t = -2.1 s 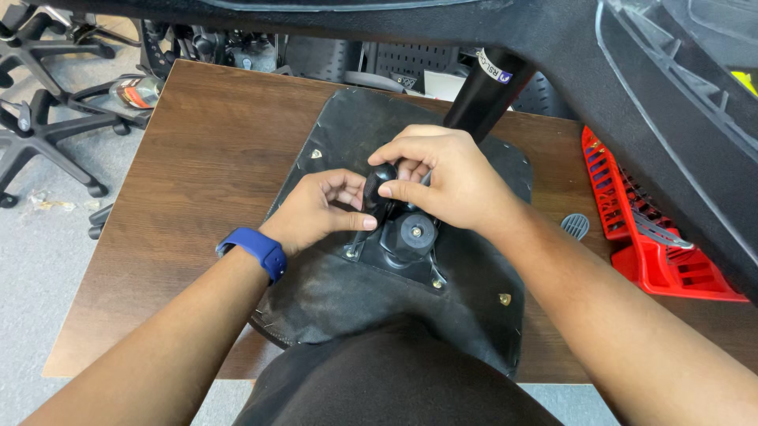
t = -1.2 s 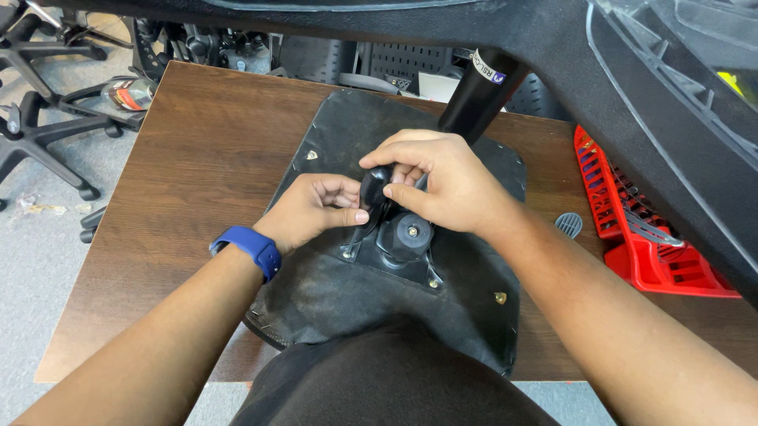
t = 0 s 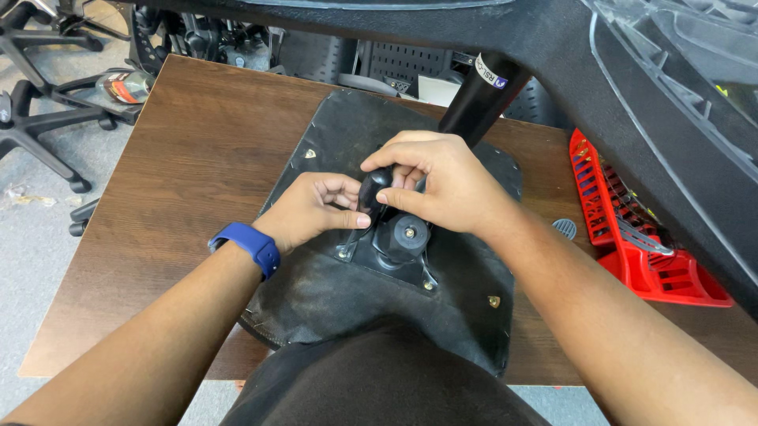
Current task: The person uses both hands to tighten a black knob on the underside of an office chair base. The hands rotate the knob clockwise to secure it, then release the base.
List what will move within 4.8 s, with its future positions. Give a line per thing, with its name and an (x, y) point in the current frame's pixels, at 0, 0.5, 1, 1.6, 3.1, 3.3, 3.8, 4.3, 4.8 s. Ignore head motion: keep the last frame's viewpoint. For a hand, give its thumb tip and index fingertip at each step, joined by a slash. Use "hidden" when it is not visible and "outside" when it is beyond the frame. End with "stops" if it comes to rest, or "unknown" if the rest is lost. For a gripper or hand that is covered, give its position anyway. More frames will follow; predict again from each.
black knob-like screwdriver handle: (373, 196) (375, 199) (375, 199) (375, 197) (358, 186) (361, 188) (356, 188) (362, 192) (364, 192)
left hand: (368, 222)/(375, 200) (367, 227)/(374, 198) (369, 225)/(373, 203) (367, 220)/(375, 199) (357, 217)/(364, 196) (356, 217)/(366, 192) (355, 209)/(367, 189) (354, 214)/(367, 186) (362, 217)/(373, 194)
right hand: (381, 197)/(367, 166) (381, 199)/(372, 168) (379, 200)/(370, 169) (384, 198)/(370, 167) (359, 190)/(355, 149) (360, 188)/(360, 154) (358, 180)/(350, 148) (359, 184)/(361, 158) (361, 190)/(363, 159)

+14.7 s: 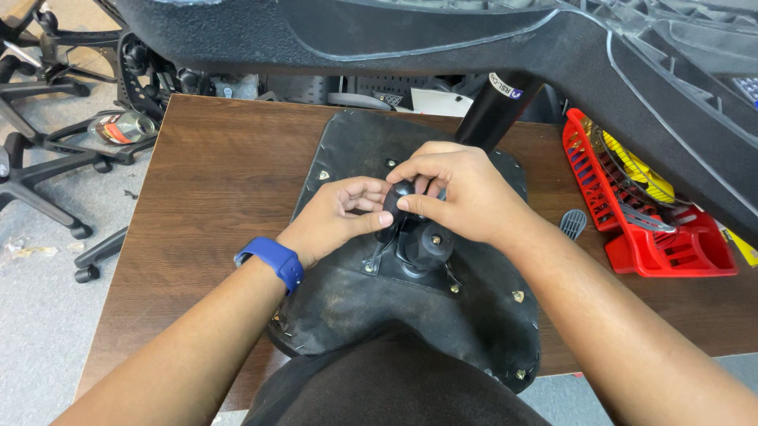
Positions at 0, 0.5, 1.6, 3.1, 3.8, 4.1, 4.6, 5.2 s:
right hand: (402, 206)/(392, 181) (405, 206)/(387, 174) (404, 209)/(389, 186) (396, 210)/(382, 175) (388, 211)/(377, 183) (387, 209)/(378, 184) (390, 207)/(377, 183) (396, 206)/(379, 179)

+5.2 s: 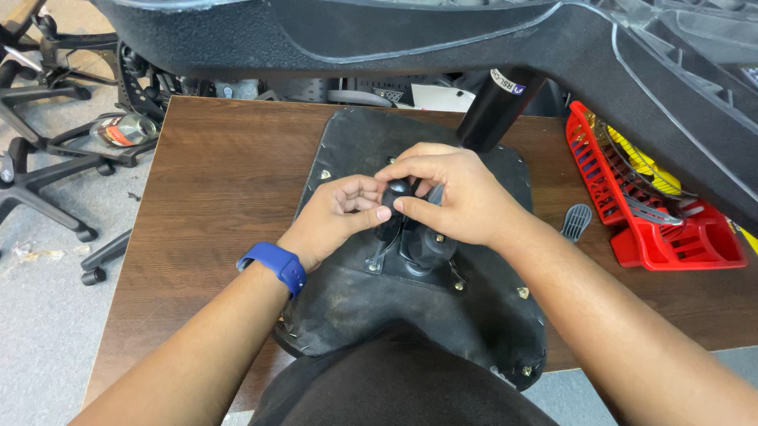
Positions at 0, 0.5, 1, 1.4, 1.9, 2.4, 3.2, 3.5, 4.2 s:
left hand: (387, 213)/(391, 192) (391, 220)/(393, 192) (388, 211)/(395, 191) (392, 218)/(397, 193) (395, 224)/(395, 194) (397, 224)/(396, 197) (400, 227)/(399, 198) (397, 226)/(401, 193) (395, 219)/(400, 196)

